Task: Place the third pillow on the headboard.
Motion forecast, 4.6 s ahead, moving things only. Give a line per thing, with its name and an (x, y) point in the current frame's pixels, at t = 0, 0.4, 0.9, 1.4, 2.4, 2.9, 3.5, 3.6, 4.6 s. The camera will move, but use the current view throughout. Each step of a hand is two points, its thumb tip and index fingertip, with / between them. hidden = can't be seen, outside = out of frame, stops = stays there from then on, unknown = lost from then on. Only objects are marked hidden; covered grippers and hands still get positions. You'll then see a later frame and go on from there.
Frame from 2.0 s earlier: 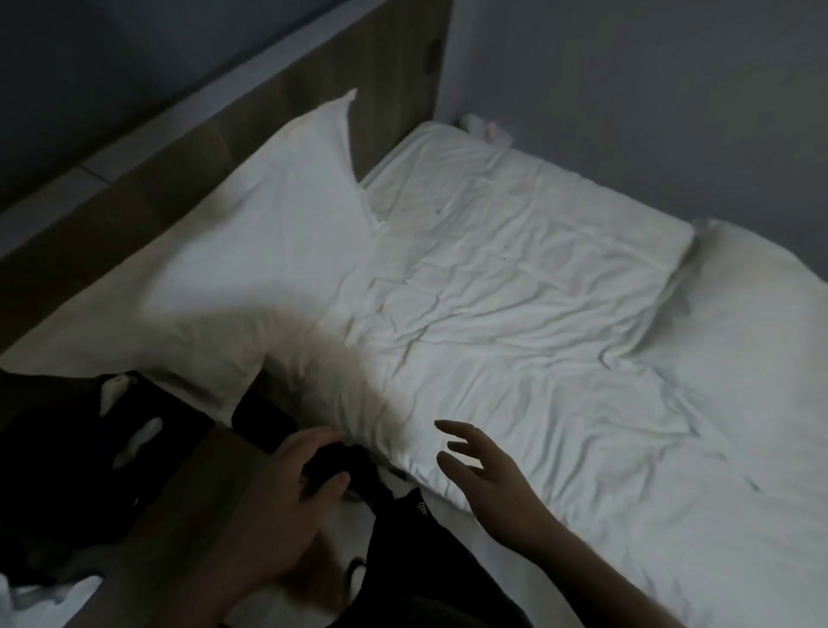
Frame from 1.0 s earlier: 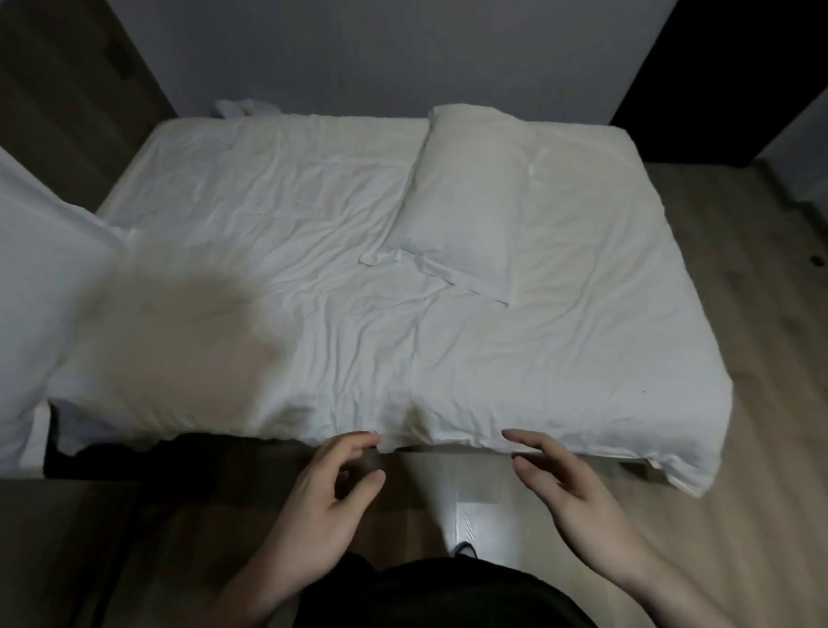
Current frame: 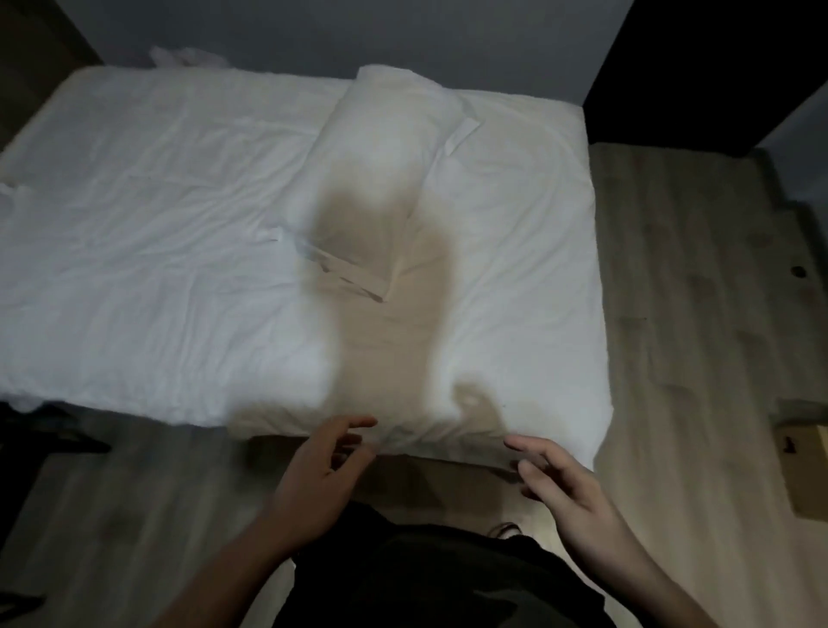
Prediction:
left hand: (374, 443)/(382, 422) (476, 452)/(487, 424) (608, 326)/(611, 311) (773, 256)/(763, 244) (683, 69)/(675, 64) (700, 21)/(687, 20) outside outside outside
right hand: (519, 456)/(504, 439) (639, 391)/(617, 374) (798, 295)/(727, 299) outside (743, 33)/(729, 32) outside outside outside outside

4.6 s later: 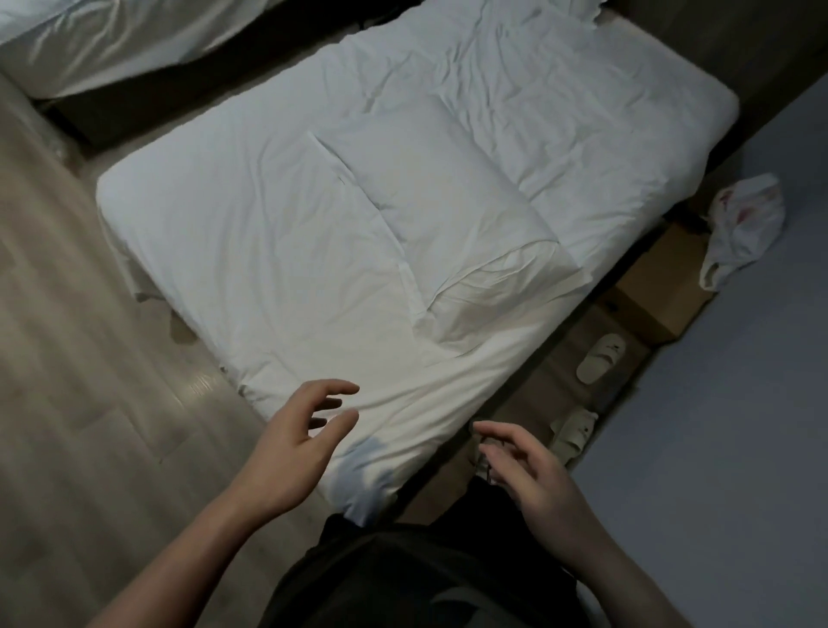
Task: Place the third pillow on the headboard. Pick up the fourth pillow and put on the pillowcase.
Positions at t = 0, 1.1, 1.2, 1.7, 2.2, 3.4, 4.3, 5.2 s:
white pillow: (446, 214) (446, 214) (446, 214) (446, 214) (446, 214) (526, 169) (613, 136) (598, 128)
left hand: (351, 409)/(358, 392) (480, 229)/(478, 218) (480, 215)/(478, 205) (498, 189)/(493, 184) (452, 219)/(429, 231) (558, 79)/(547, 68) (602, 30)/(592, 33) (555, 14)/(548, 25)
right hand: (485, 448)/(471, 428) (599, 246)/(586, 235) (599, 227)/(585, 218) (592, 177)/(581, 171) (546, 203)/(540, 205) (605, 131)/(614, 125) (693, 50)/(702, 55) (700, 52)/(726, 46)

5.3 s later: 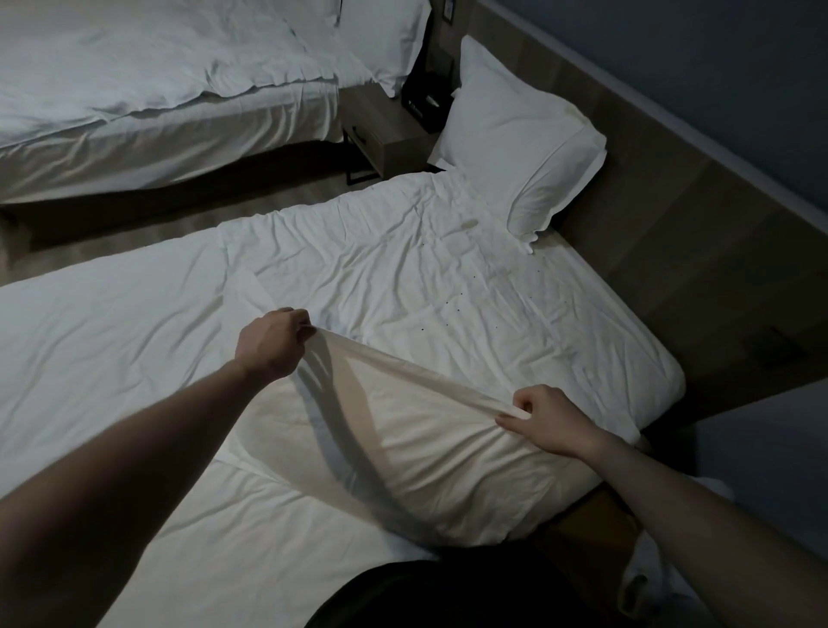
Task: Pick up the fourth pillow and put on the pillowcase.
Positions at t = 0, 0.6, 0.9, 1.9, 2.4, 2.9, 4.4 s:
white pillow: (408, 434) (451, 390) (478, 324) (505, 343) (522, 364) (538, 398) (539, 353)
left hand: (310, 324)/(304, 333) (354, 261)/(348, 271) (424, 180)/(423, 185) (465, 399)/(458, 405) (447, 341)/(461, 338) (495, 363)/(504, 366) (546, 305)/(552, 303)
right hand: (498, 418)/(527, 426) (536, 378)/(571, 385) (526, 353)/(568, 353) (502, 341)/(503, 352) (530, 370)/(539, 367) (600, 431)/(632, 434) (578, 409)/(580, 395)

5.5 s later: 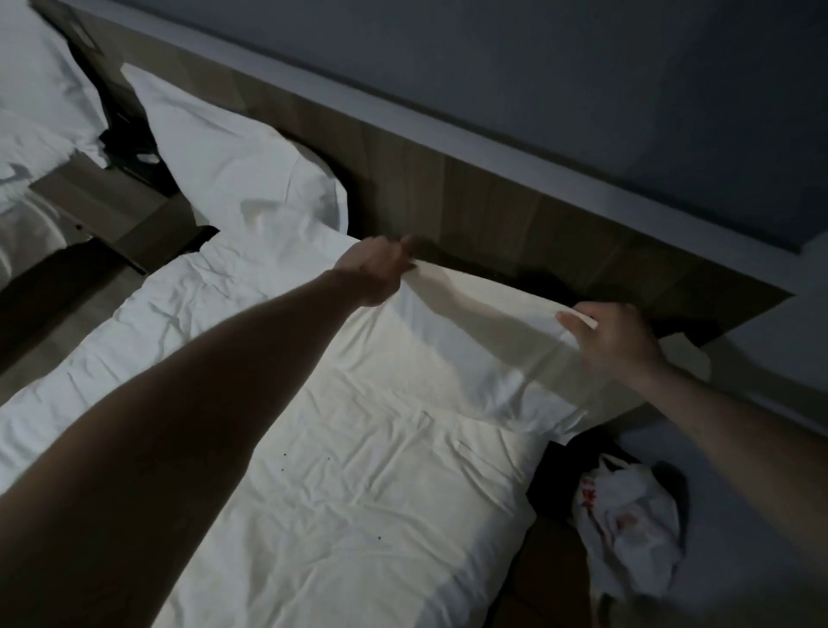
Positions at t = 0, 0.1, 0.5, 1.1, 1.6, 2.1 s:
white pillow: (459, 343) (466, 338) (475, 316) (508, 312) (521, 304) (522, 309)
left hand: (411, 263)/(408, 253) (425, 251)/(423, 241) (451, 234)/(441, 226) (489, 219)/(483, 212) (501, 209)/(494, 208) (504, 220)/(498, 218)
right hand: (561, 315)/(584, 339) (570, 306)/(593, 331) (589, 301)/(607, 323) (662, 300)/(661, 310) (680, 288)/(684, 302) (692, 298)/(686, 306)

